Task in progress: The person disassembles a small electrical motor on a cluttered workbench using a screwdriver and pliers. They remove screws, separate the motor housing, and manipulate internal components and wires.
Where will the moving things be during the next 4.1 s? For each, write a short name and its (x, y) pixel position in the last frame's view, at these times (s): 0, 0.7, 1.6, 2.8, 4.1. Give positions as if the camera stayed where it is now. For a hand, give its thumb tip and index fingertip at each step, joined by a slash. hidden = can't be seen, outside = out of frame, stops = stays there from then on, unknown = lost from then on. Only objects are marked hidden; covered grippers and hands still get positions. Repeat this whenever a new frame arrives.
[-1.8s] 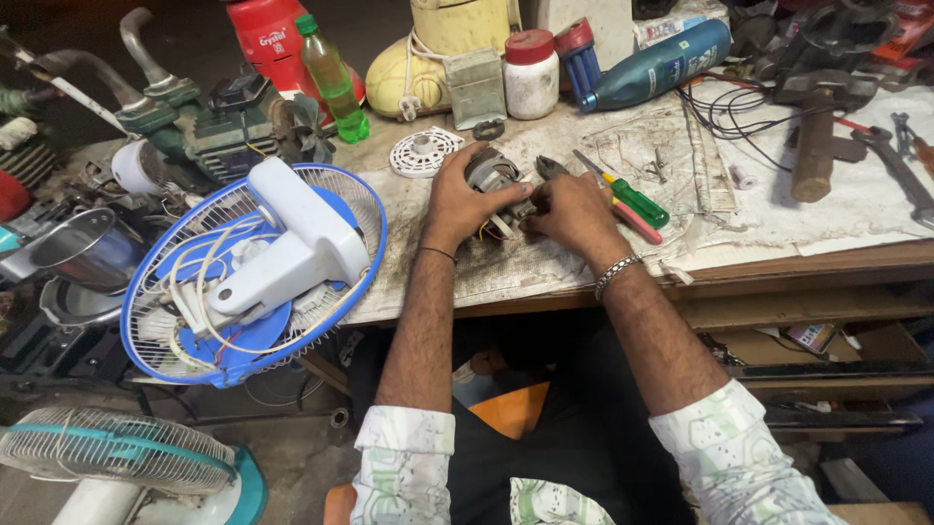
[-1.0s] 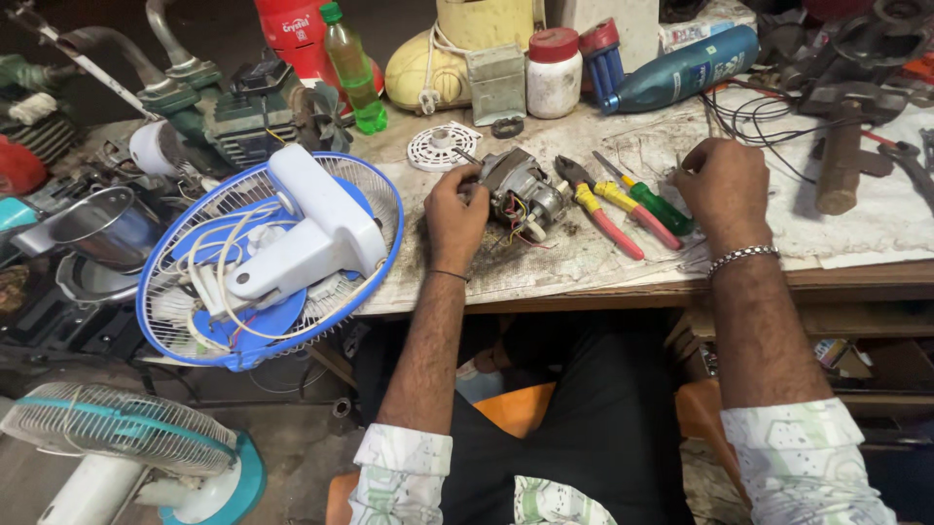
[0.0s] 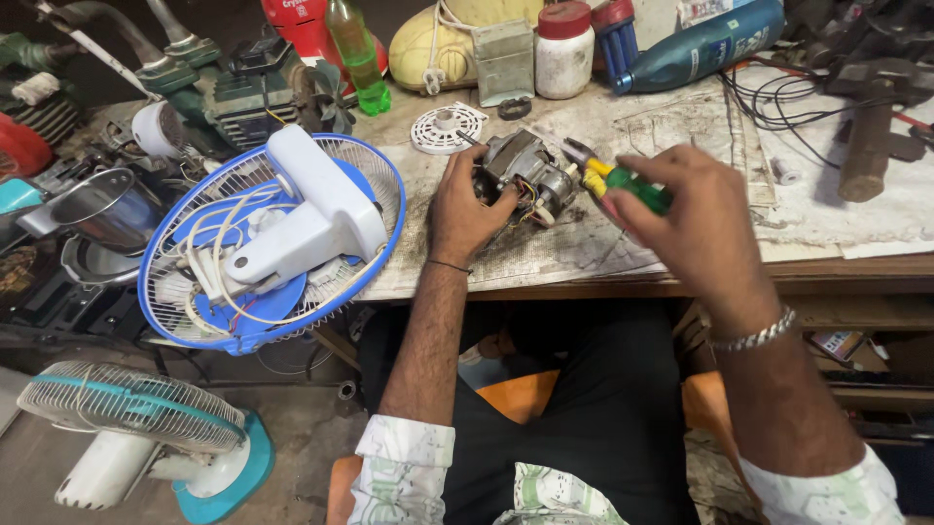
green-handled screwdriver: (607, 174) (573, 208) stops
right hand: (621, 197)/(626, 166) (588, 237)/(583, 206) (575, 216)/(592, 209) (579, 222)/(589, 202) (582, 220)/(575, 203)

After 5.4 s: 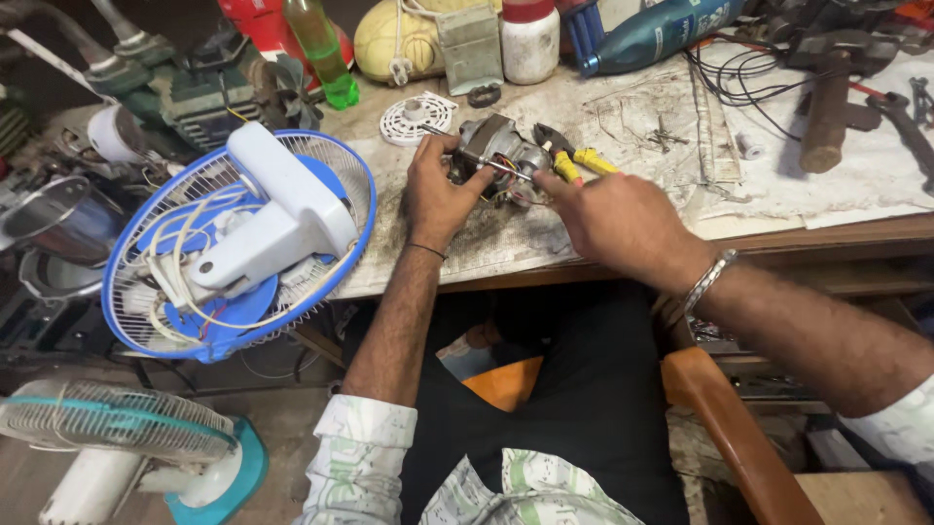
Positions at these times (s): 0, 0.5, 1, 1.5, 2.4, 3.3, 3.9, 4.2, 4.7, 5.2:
green-handled screwdriver: (537, 181) (532, 182) (551, 194) (551, 189) (552, 187) (557, 189) (555, 190) stops
right hand: (562, 211)/(542, 182) (573, 215)/(543, 178) (563, 207)/(562, 190) (564, 201)/(561, 182) (565, 200)/(562, 182) (562, 202)/(566, 182) (562, 208)/(558, 183) (571, 209)/(554, 183) (569, 208)/(559, 183) (565, 218)/(560, 178)

